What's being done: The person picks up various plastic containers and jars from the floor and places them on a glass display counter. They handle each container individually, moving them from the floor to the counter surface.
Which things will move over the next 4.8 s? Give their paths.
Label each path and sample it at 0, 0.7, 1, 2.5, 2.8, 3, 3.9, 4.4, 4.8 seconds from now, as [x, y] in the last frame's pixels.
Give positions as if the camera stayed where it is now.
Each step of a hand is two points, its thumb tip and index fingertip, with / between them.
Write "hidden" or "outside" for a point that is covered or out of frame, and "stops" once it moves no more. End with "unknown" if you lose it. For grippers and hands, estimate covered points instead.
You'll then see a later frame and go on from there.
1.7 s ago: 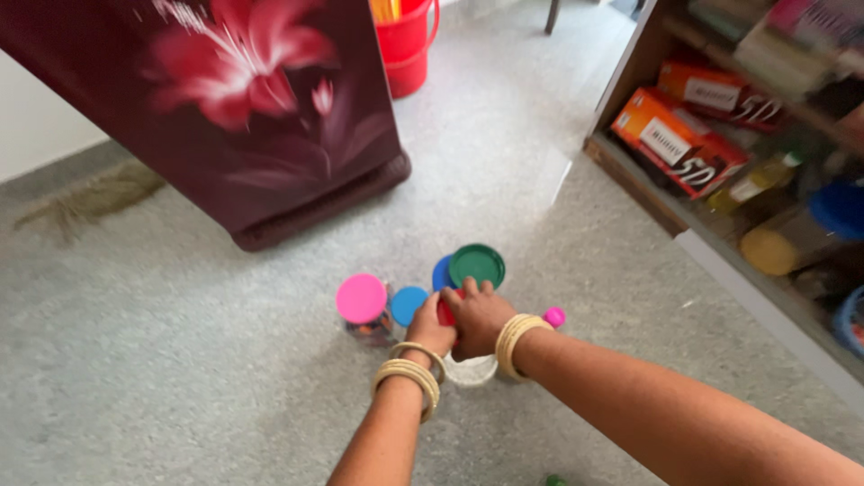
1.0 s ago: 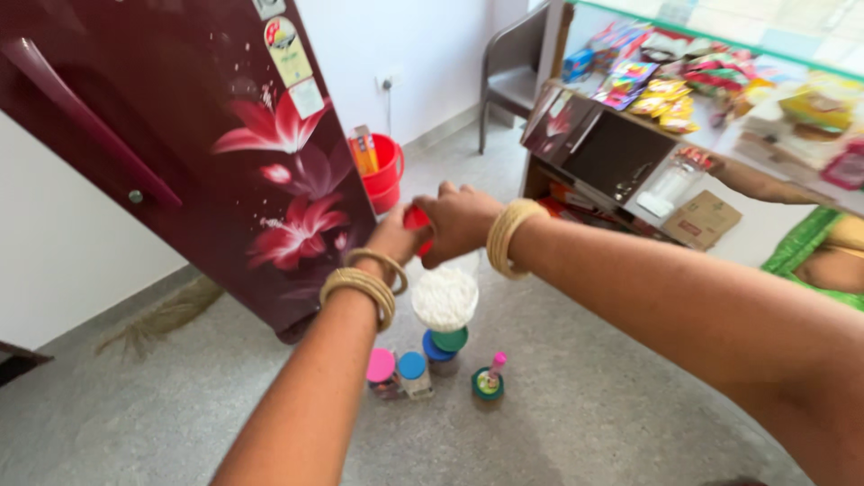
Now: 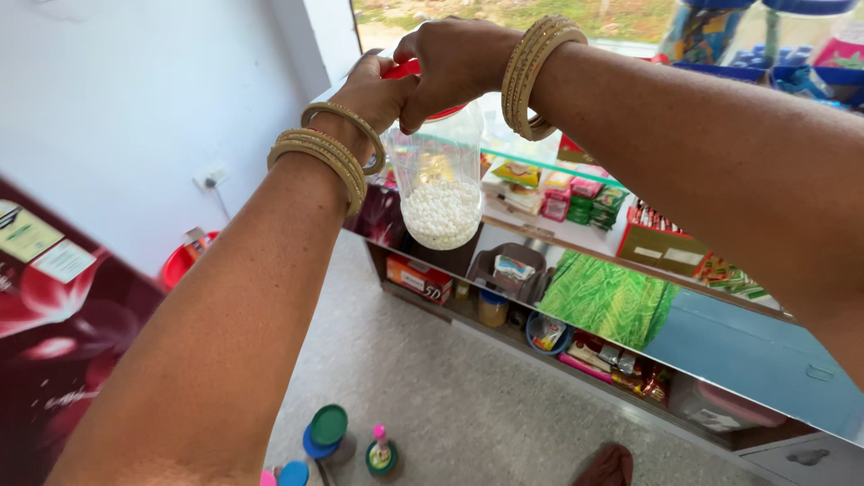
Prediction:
clear jar with red lid and white candies: [436, 167] outside outside outside outside outside outside outside hidden
left hand: [427, 82]/[402, 62] outside outside outside outside outside outside outside [381, 16]/[381, 20]
right hand: [415, 132]/[402, 70] outside outside outside outside outside outside [506, 7]/outside [367, 92]/[363, 63]

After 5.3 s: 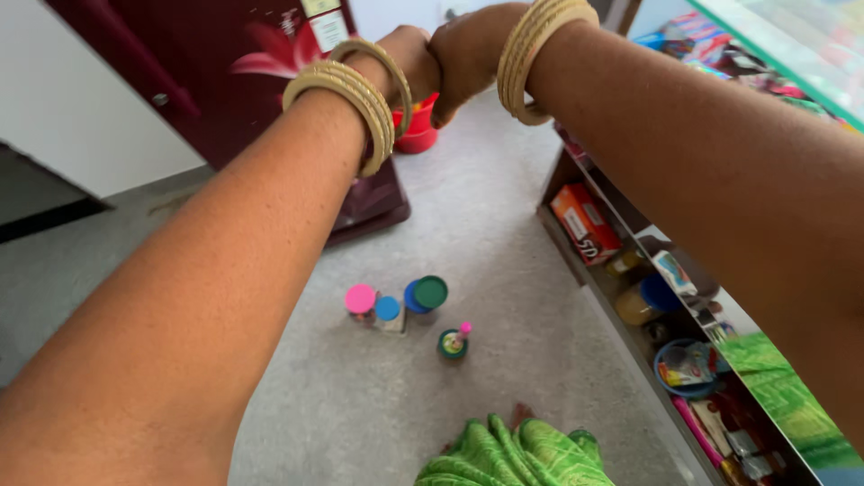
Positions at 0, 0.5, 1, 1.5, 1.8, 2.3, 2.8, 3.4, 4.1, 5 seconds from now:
clear square jar with light blue lid: [389, 315] [389, 315] [389, 315] [389, 315] [389, 315] [374, 303] [367, 318] [334, 288] [356, 250] [746, 136]
left hand: [442, 67]/[444, 63] [346, 180]/[343, 173] [353, 250]/[348, 238] [379, 288]/[376, 277] [389, 296]/[384, 280] [375, 297]/[368, 283] [363, 303]/[358, 288] [334, 249]/[331, 233] [376, 164]/[382, 167] outside/[760, 23]
right hand: [446, 128]/[451, 86] [350, 210]/[352, 185] [346, 278]/[346, 250] [373, 310]/[374, 285] [385, 316]/[386, 293] [371, 305]/[366, 280] [359, 314]/[361, 288] [321, 275]/[323, 238] [345, 215]/[367, 171] [738, 67]/outside

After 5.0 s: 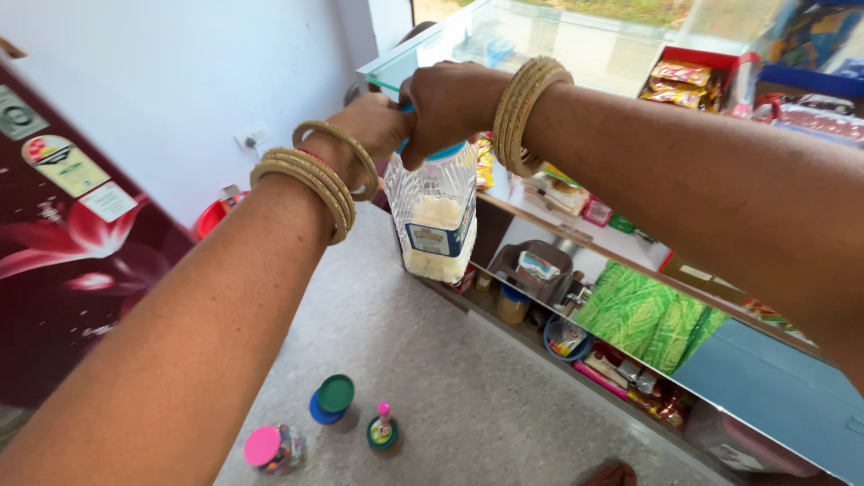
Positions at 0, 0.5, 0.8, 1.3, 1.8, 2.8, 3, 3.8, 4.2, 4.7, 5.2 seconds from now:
clear square jar with light blue lid: [435, 211] [552, 60] [558, 3] outside outside outside outside outside outside stops
left hand: [421, 126]/[417, 137] outside/[511, 10] outside outside outside outside outside outside outside outside outside
right hand: [411, 173]/[415, 120] [508, 37]/[516, 5] outside outside outside outside outside outside outside outside outside

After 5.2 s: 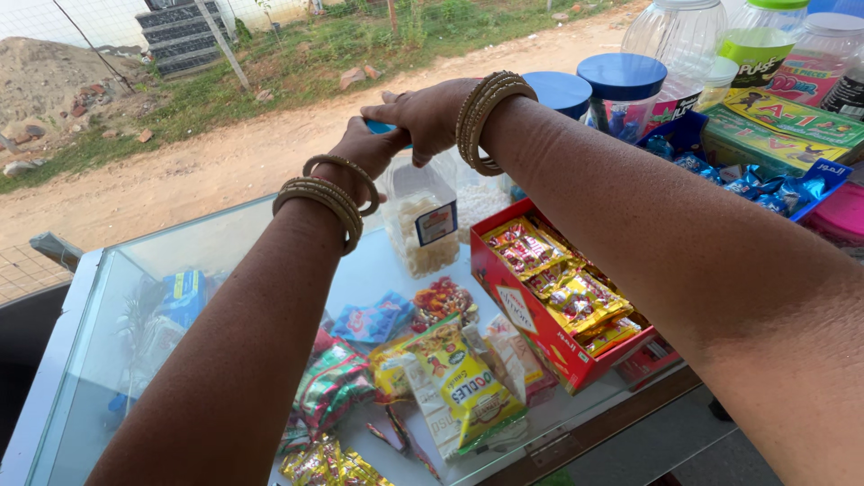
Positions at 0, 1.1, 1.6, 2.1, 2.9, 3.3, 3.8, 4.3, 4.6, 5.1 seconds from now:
clear square jar with light blue lid: [421, 205] [427, 209] [426, 212] [474, 208] stops
left hand: [424, 129]/[377, 123] [428, 133]/[388, 123] [430, 139]/[378, 123] [373, 193]/[302, 186] outside unknown
right hand: [424, 166]/[363, 108] [429, 168]/[372, 108] [421, 172]/[370, 113] [377, 221]/[308, 171] outside unknown

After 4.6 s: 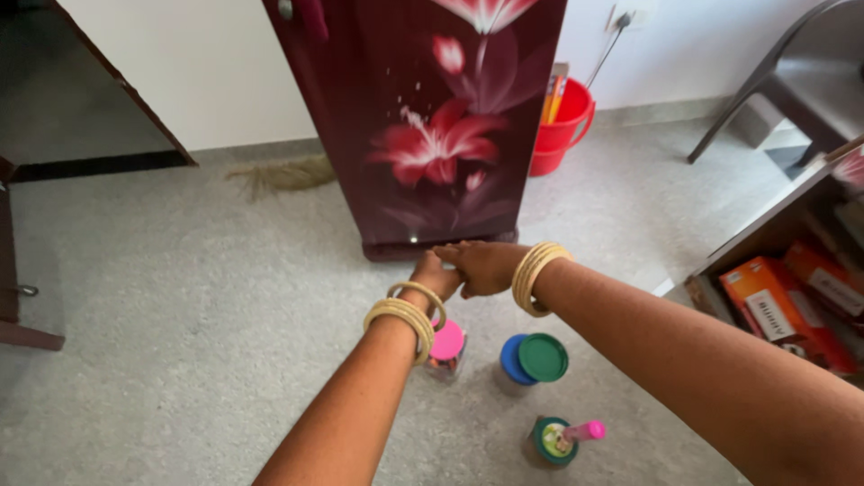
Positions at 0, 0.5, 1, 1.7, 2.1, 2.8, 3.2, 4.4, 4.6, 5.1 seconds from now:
pink-lidded jar of colourful sachets: [447, 348] [441, 348] [440, 339] [466, 333] [542, 302] outside hidden hidden hidden hidden
left hand: [469, 268]/[465, 247] [450, 332]/[436, 319] [448, 335]/[424, 305] [474, 301]/[449, 264] [558, 245]/[529, 198] outside unknown
right hand: [467, 297]/[436, 246] [444, 351]/[431, 306] [439, 351]/[433, 309] [453, 325]/[461, 269] [527, 284]/[538, 195] outside unknown

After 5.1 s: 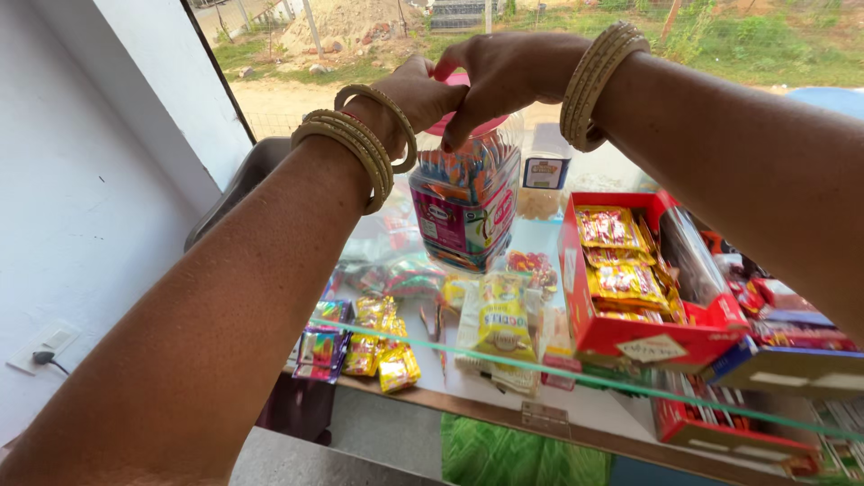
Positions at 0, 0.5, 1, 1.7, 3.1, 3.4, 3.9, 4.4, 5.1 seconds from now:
pink-lidded jar of colourful sachets: [464, 186] [446, 163] [443, 179] [505, 211] [553, 202] stops
left hand: [477, 107]/[438, 85] [453, 89]/[419, 72] [440, 110]/[425, 81] [518, 129]/[490, 100] [522, 142]/[484, 114] [529, 193]/[484, 157] [467, 438]/[385, 369] outside outside
right hand: [457, 151]/[440, 77] [435, 121]/[420, 68] [426, 133]/[408, 90] [512, 173]/[473, 101] [495, 188]/[485, 133] [510, 249]/[481, 182] outside/[400, 411] outside outside

